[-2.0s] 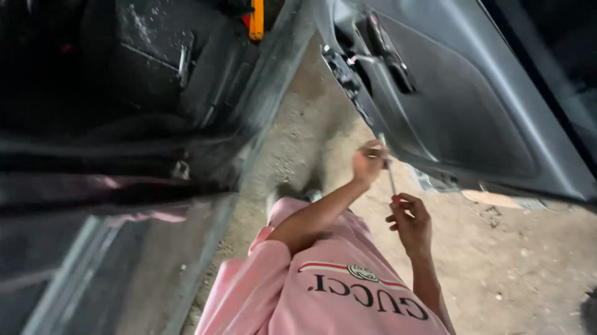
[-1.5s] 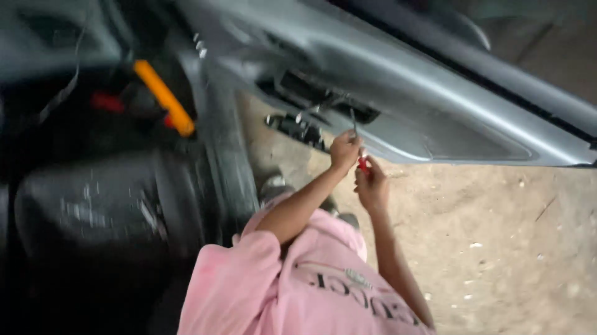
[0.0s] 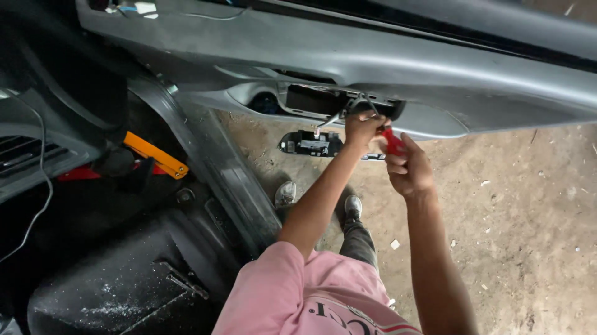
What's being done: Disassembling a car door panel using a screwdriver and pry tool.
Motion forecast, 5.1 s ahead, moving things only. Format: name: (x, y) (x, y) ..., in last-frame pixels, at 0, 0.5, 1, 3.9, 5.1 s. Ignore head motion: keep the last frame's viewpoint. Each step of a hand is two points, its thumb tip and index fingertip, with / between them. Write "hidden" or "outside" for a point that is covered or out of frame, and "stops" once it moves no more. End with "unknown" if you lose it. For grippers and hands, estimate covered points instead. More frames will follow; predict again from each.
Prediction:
red-handled screwdriver: (385, 130) (387, 127) (383, 130) (385, 154) (393, 148)
left hand: (384, 117)/(382, 116) (383, 111)/(382, 112) (380, 107)/(383, 108) (395, 139)/(394, 145) (396, 125)/(404, 130)
right hand: (380, 144)/(385, 132) (379, 143)/(388, 125) (389, 139)/(394, 128) (388, 172)/(399, 159) (380, 160)/(388, 144)

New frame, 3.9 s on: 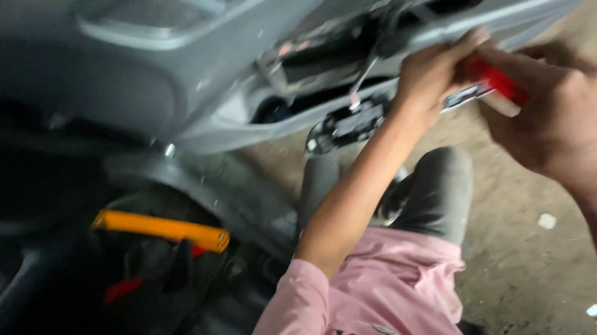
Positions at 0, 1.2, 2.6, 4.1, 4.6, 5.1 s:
red-handled screwdriver: (474, 67) (487, 42) (502, 27) (504, 27) (499, 22) (495, 25)
left hand: (476, 37)/(479, 52) (466, 10)/(487, 8) outside outside (443, 2)/outside (442, 4)/(460, 1)
right hand: (511, 78)/(516, 48) (476, 69)/(476, 31) (543, 53)/(566, 29) (518, 40)/(536, 6) (529, 30)/outside (527, 34)/(558, 12)

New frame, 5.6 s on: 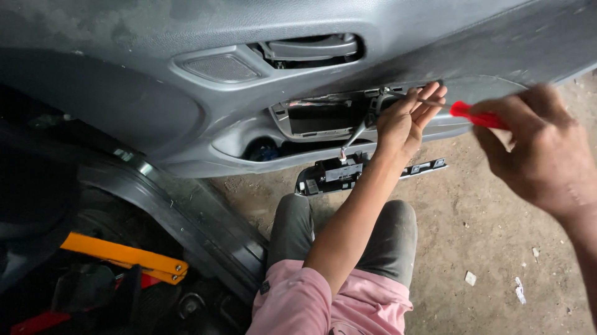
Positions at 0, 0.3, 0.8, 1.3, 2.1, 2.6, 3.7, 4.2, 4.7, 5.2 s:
red-handled screwdriver: (451, 108) (450, 109) (455, 113) (462, 112) (456, 133) (440, 143) (427, 138) (441, 136) (442, 141) (449, 138)
left hand: (411, 88)/(428, 89) (410, 87)/(423, 89) (384, 94)/(381, 88) (389, 94)/(383, 88) (386, 93)/(379, 96) (395, 98)/(389, 92) (389, 97)/(383, 92) (388, 98)/(381, 91) (390, 95)/(387, 85) (386, 91)/(385, 86)
right hand: (476, 123)/(487, 113) (483, 125)/(486, 113) (468, 126)/(480, 121) (468, 126)/(483, 111) (459, 154)/(485, 128) (436, 171)/(451, 150) (429, 154)/(444, 139) (444, 153)/(461, 144) (443, 160)/(462, 144) (448, 157)/(468, 139)

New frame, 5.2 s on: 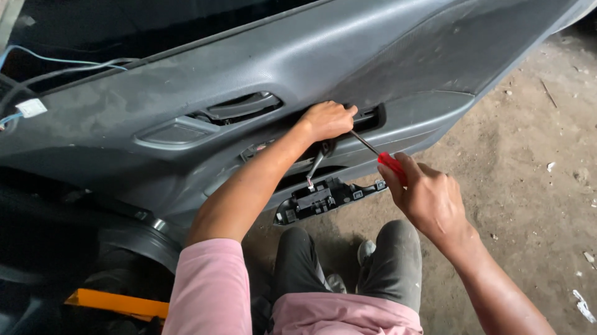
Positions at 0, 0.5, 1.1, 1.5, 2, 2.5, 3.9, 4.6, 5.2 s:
red-handled screwdriver: (380, 155) (374, 149) (396, 154) (388, 163) (380, 163) (373, 153) (381, 143) (382, 143) (396, 151)
right hand: (383, 172)/(397, 152) (372, 168)/(386, 148) (410, 176)/(397, 169) (397, 172)/(406, 164) (388, 171)/(397, 165) (372, 175)/(388, 151) (384, 166)/(382, 132) (389, 165)/(396, 143) (405, 161)/(416, 150)

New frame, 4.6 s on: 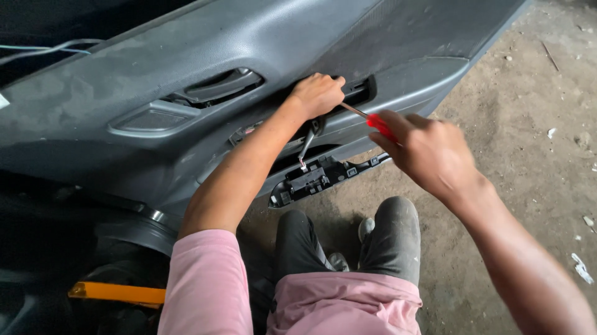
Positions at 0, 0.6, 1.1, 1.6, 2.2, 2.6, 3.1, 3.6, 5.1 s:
red-handled screwdriver: (368, 118) (385, 125) (387, 125) (385, 128) (400, 124) (388, 113) (383, 116) (434, 107) (431, 118)
left hand: (330, 95)/(328, 95) (329, 98)/(323, 98) (323, 102)/(323, 96) (321, 104)/(316, 102) (322, 100)/(317, 98) (319, 106)/(308, 105) (322, 103)/(312, 102) (363, 135)/(340, 114) (331, 107)/(333, 100)
right hand: (376, 141)/(383, 117) (394, 135)/(405, 123) (396, 133)/(407, 122) (394, 134)/(404, 126) (412, 130)/(427, 120) (397, 116)/(410, 110) (392, 119)/(405, 110) (447, 114)/(461, 106) (459, 111)/(467, 113)

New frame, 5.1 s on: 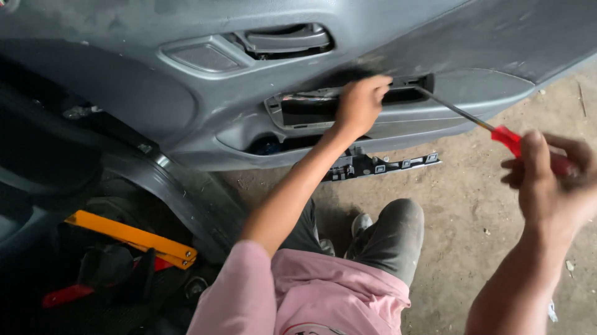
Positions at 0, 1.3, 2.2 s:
left hand: (377, 93)/(381, 87) (302, 251)/(295, 253) outside
right hand: (530, 130)/(534, 135) (274, 208)/(274, 200) (244, 256)/(236, 249)

